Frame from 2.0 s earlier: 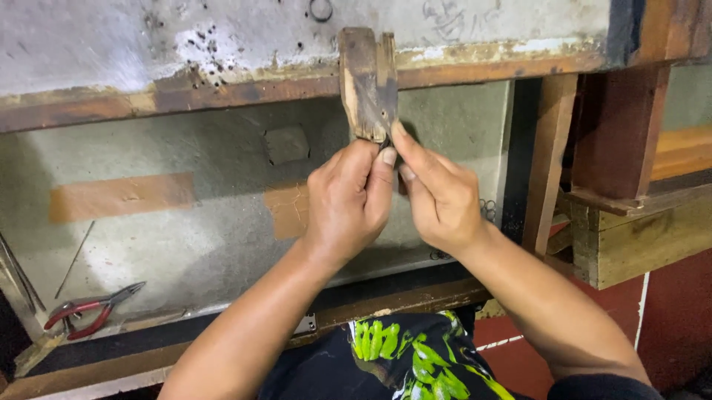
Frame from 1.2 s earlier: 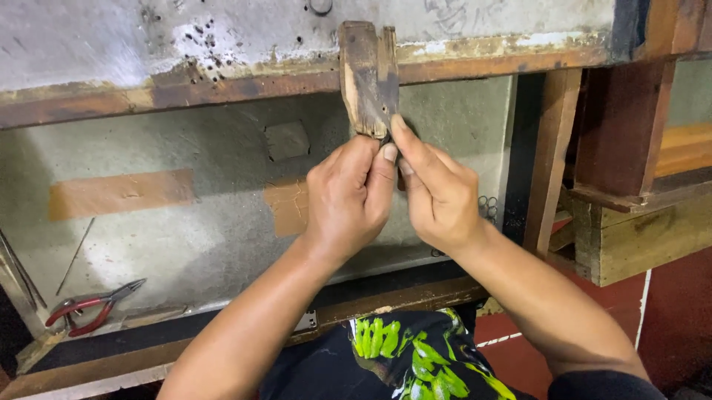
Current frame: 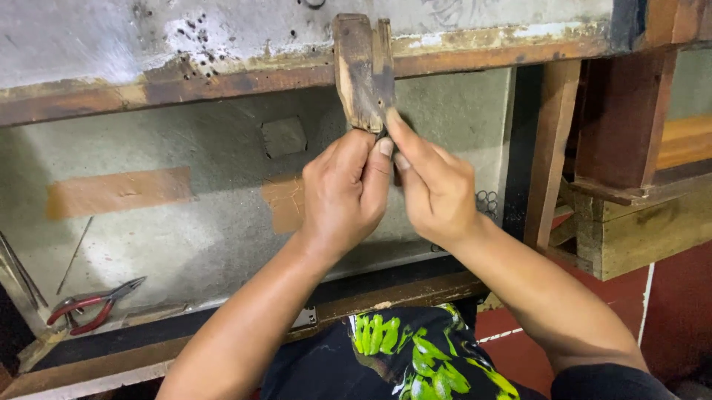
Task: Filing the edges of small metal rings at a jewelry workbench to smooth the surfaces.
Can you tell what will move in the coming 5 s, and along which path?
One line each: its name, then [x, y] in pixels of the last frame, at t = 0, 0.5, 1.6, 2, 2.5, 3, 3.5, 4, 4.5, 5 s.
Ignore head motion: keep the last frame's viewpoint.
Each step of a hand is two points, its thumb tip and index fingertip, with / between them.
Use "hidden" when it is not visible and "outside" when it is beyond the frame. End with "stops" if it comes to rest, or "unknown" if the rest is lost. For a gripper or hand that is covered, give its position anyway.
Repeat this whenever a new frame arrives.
flat metal hand file: [384, 120] [431, 173] [404, 152] [406, 154] [399, 145] [395, 136] [382, 117] [387, 118] [404, 127] [410, 138]
left hand: [382, 142]/[378, 167] [380, 142]/[390, 153] [384, 144]/[381, 166] stops
right hand: [400, 155]/[386, 118] [448, 216]/[444, 183] [431, 195]/[419, 164] [431, 196]/[419, 167] [430, 190]/[416, 160] [421, 181]/[410, 151] [417, 161]/[400, 130] [416, 160]/[403, 126] [425, 170]/[415, 136] [433, 180]/[422, 149]

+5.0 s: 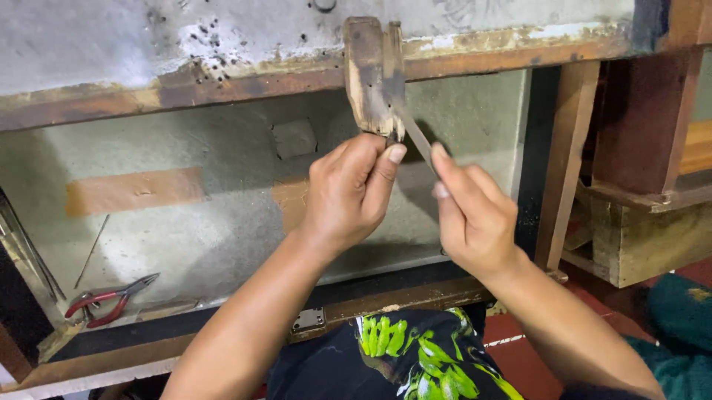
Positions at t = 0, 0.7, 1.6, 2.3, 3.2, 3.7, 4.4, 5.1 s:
flat metal hand file: [419, 141] [390, 121] [391, 120] [451, 175] [463, 192] [479, 185] [426, 125] [391, 113]
small metal ring: [393, 140] [393, 142] [392, 141] [390, 151] [430, 227] [433, 220] [402, 150] [399, 145]
left hand: [395, 151]/[389, 167] [395, 149]/[389, 168] [395, 149]/[388, 167] [388, 155]/[398, 175] [425, 232]/[424, 252] [418, 216]/[430, 220] [394, 150]/[402, 174] [393, 142]/[388, 163]
right hand: [443, 184]/[432, 153] [428, 162]/[408, 134] [430, 163]/[412, 133] [465, 208]/[459, 171] [444, 224]/[424, 201] [448, 217]/[443, 207] [449, 160]/[423, 147] [426, 143]/[410, 148]

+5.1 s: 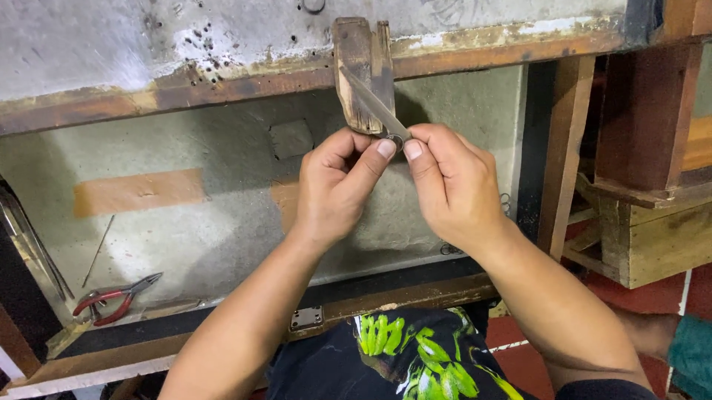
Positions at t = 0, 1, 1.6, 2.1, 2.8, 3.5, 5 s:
flat metal hand file: [383, 111] [380, 115] [388, 119] [424, 136] [408, 127] [384, 119] [418, 146]
right hand: [418, 140]/[402, 145] [417, 143]/[400, 140] [418, 147]/[403, 140] [451, 162]/[432, 156] [431, 150]/[418, 144] [418, 145]/[402, 143] [445, 166]/[430, 165]

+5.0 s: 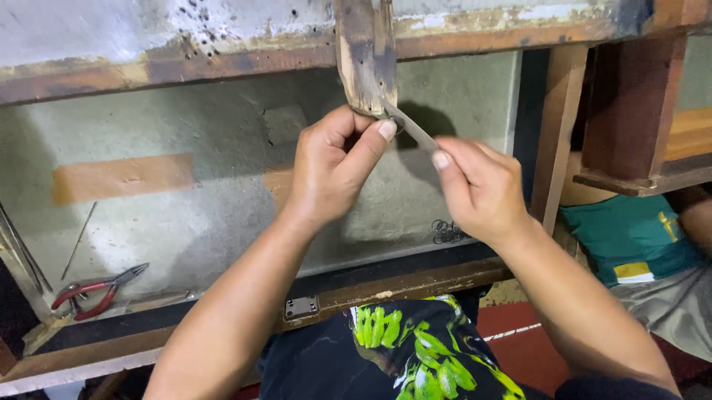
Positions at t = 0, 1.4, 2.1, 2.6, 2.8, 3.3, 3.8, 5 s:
flat metal hand file: [416, 132] [415, 107] [383, 99] [432, 123] [384, 100] [432, 126] [418, 137] [473, 193]
small metal ring: [394, 126] [392, 135] [394, 127] [395, 125] [392, 127] [395, 126] [391, 125] [429, 204]
left hand: [385, 123]/[378, 144] [386, 135]/[384, 149] [386, 127]/[384, 145] [382, 125]/[380, 144] [382, 125]/[380, 144] [382, 125]/[380, 145] [382, 125]/[379, 145] [427, 202]/[435, 190]
right hand: [443, 153]/[427, 152] [440, 142]/[416, 131] [419, 128]/[403, 127] [452, 148]/[437, 147] [420, 127]/[403, 129] [449, 151]/[435, 149] [439, 160]/[426, 160] [429, 208]/[436, 198]

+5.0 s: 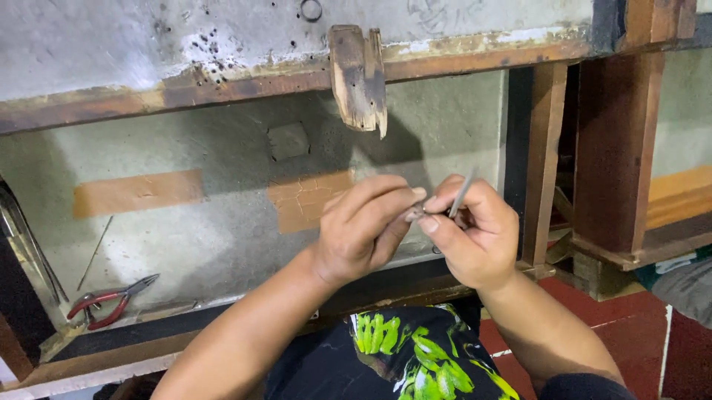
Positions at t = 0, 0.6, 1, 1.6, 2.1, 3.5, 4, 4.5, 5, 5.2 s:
flat metal hand file: [459, 198] [465, 196] [418, 150] [418, 165] [414, 173] [547, 160] [562, 155] [546, 158] [435, 178] [416, 175]
small metal ring: [418, 209] [414, 200] [390, 156] [377, 137] [380, 141] hidden hidden hidden hidden hidden
small metal ring: hidden hidden hidden hidden hidden hidden hidden [408, 195] [406, 211] [402, 209]
left hand: [416, 207]/[423, 195] [410, 197]/[417, 185] [386, 160]/[398, 164] [377, 143]/[389, 154] [374, 144]/[390, 160] [482, 134]/[499, 107] [430, 140]/[428, 135] [404, 197]/[405, 194] [399, 216]/[400, 213] [395, 213]/[399, 206]
right hand: [420, 213]/[426, 204] [417, 206]/[426, 202] [429, 189]/[422, 157] [438, 203]/[434, 175] [445, 210]/[430, 188] [526, 203]/[539, 180] [535, 197]/[544, 173] [523, 199]/[530, 176] [419, 220]/[415, 217] [412, 219]/[411, 219]

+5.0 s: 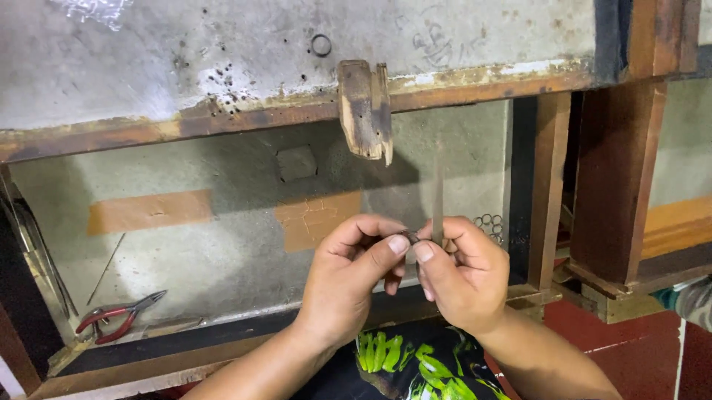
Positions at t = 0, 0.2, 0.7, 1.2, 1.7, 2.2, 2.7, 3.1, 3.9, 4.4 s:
flat metal hand file: [438, 206] [419, 202] [415, 172] [420, 183] [422, 181] [424, 180] [435, 186] [427, 185] [409, 169] [419, 185]
small metal ring: [409, 238] [405, 236] [385, 170] [391, 162] stops
left hand: [402, 243]/[404, 239] [398, 241]/[402, 234] [388, 179]/[401, 181] [393, 172]/[402, 177] [391, 169]/[400, 184] [395, 170]/[400, 185] [396, 168]/[403, 186] [397, 168]/[404, 186] [396, 167]/[402, 185] [394, 167]/[397, 186]
right hand: [422, 247]/[418, 243] [415, 246]/[414, 246] [438, 221]/[432, 183] [446, 218]/[435, 190] [449, 215]/[437, 191] [455, 212]/[441, 192] [461, 217]/[451, 196] [457, 220]/[447, 204] [440, 206]/[428, 186] [448, 221]/[437, 200]

